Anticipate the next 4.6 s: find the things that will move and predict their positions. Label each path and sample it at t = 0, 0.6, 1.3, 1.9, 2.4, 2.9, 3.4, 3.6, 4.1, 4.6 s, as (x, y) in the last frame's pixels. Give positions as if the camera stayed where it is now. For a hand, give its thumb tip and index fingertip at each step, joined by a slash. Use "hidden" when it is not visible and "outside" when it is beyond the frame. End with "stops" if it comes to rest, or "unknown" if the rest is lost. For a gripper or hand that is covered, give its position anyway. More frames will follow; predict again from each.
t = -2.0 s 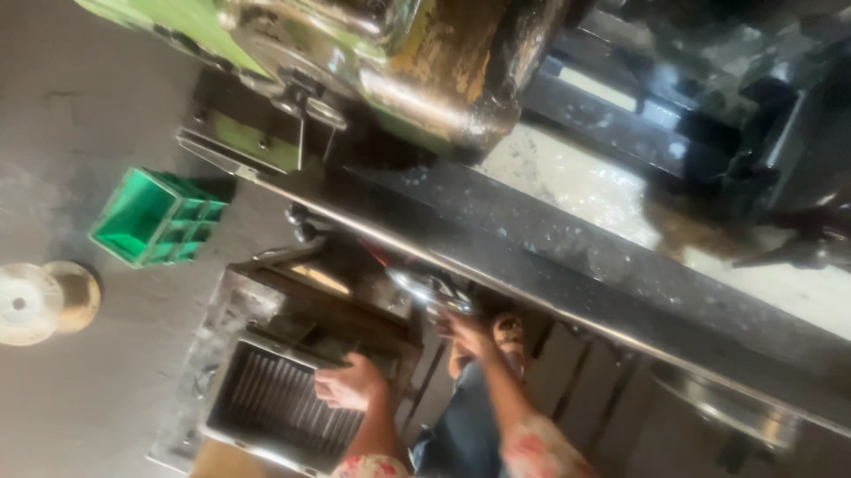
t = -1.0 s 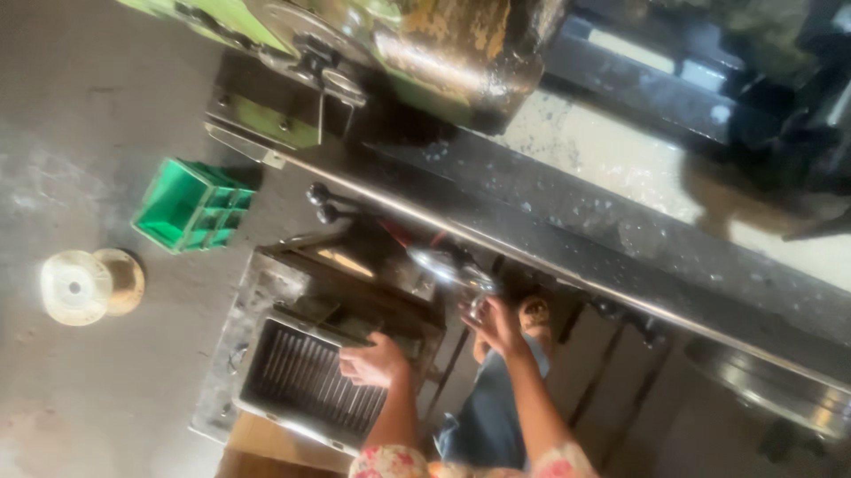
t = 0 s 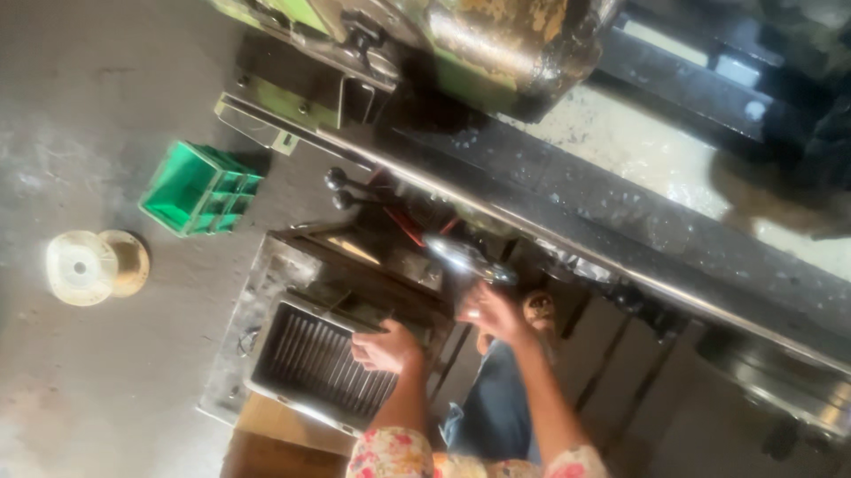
right hand: (467, 273)/(449, 269) (473, 270)/(461, 270) (417, 244)/(410, 251) (435, 257)/(417, 263) (431, 256)/(422, 259) (421, 241)/(409, 248) (436, 261)/(420, 256) (481, 284)/(463, 278) (480, 280)/(473, 279) (480, 282)/(466, 280)

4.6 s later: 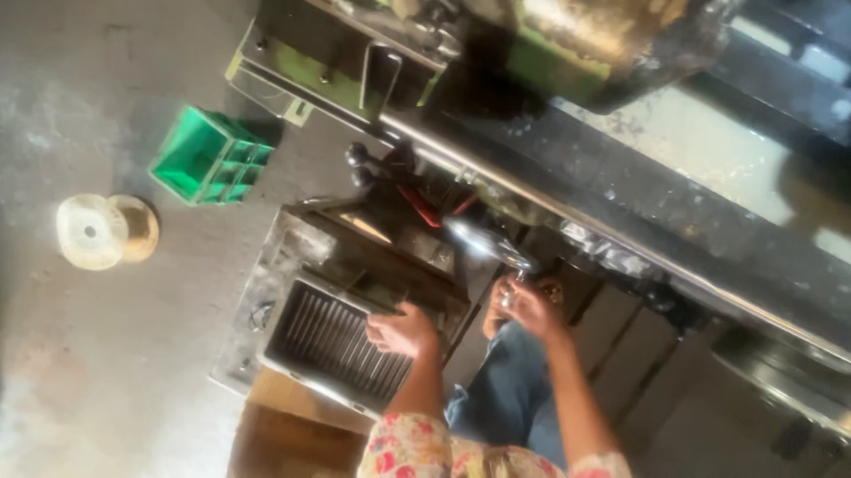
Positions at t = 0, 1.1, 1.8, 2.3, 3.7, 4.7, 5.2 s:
right hand: (499, 269)/(484, 266) (492, 268)/(482, 266) (434, 237)/(427, 232) (438, 236)/(433, 238) (492, 260)/(479, 266) (489, 263)/(486, 260) (476, 259)/(470, 258)

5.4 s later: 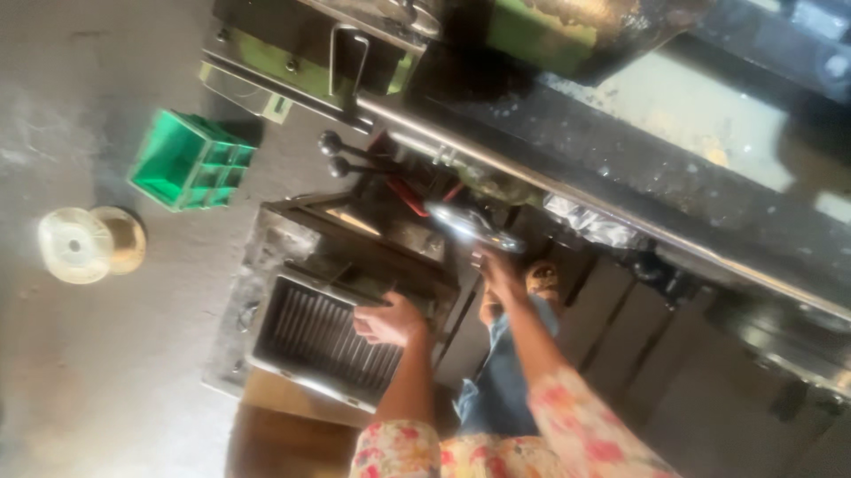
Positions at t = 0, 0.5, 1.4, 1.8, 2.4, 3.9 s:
right hand: (461, 232)/(460, 232) (484, 241)/(474, 243) (443, 247)/(434, 258) (418, 226)/(416, 237) (408, 224)/(404, 231) (451, 231)/(438, 226)

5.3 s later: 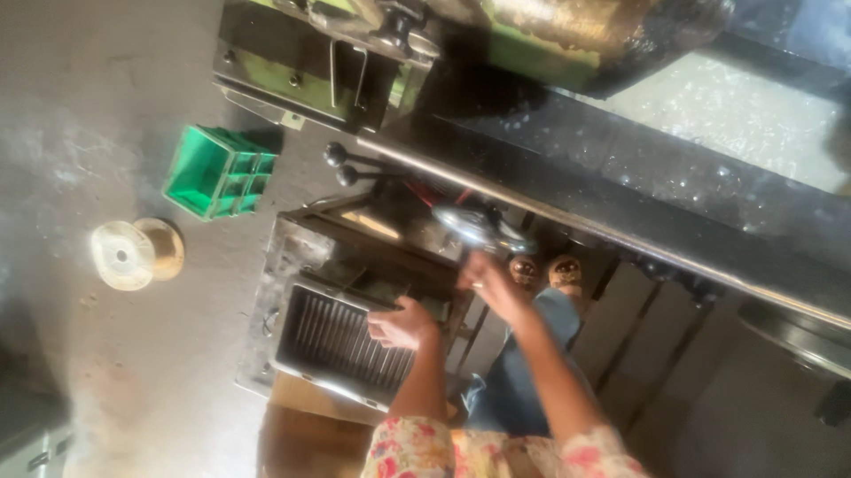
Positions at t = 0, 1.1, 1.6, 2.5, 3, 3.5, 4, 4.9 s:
right hand: (463, 250)/(456, 256) (460, 244)/(455, 260) (441, 242)/(436, 256) (463, 216)/(459, 211) (492, 244)/(488, 261) (419, 212)/(427, 232) (435, 210)/(445, 226) (485, 239)/(503, 262)

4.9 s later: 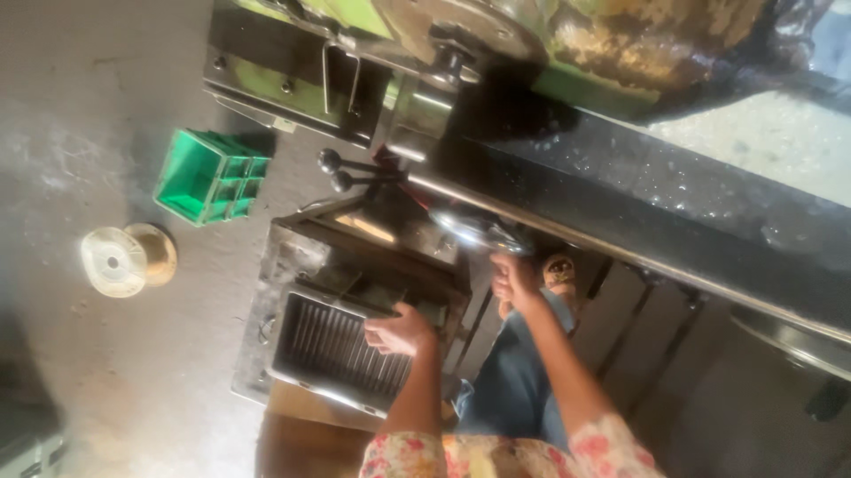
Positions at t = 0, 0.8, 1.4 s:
chrome handwheel: (480, 231) (477, 231) (456, 219)
left hand: (395, 302)/(367, 318) (394, 307)/(365, 323) (377, 285)/(347, 300)
right hand: (486, 245)/(505, 269) (452, 225)/(464, 245) (458, 243)/(456, 264)

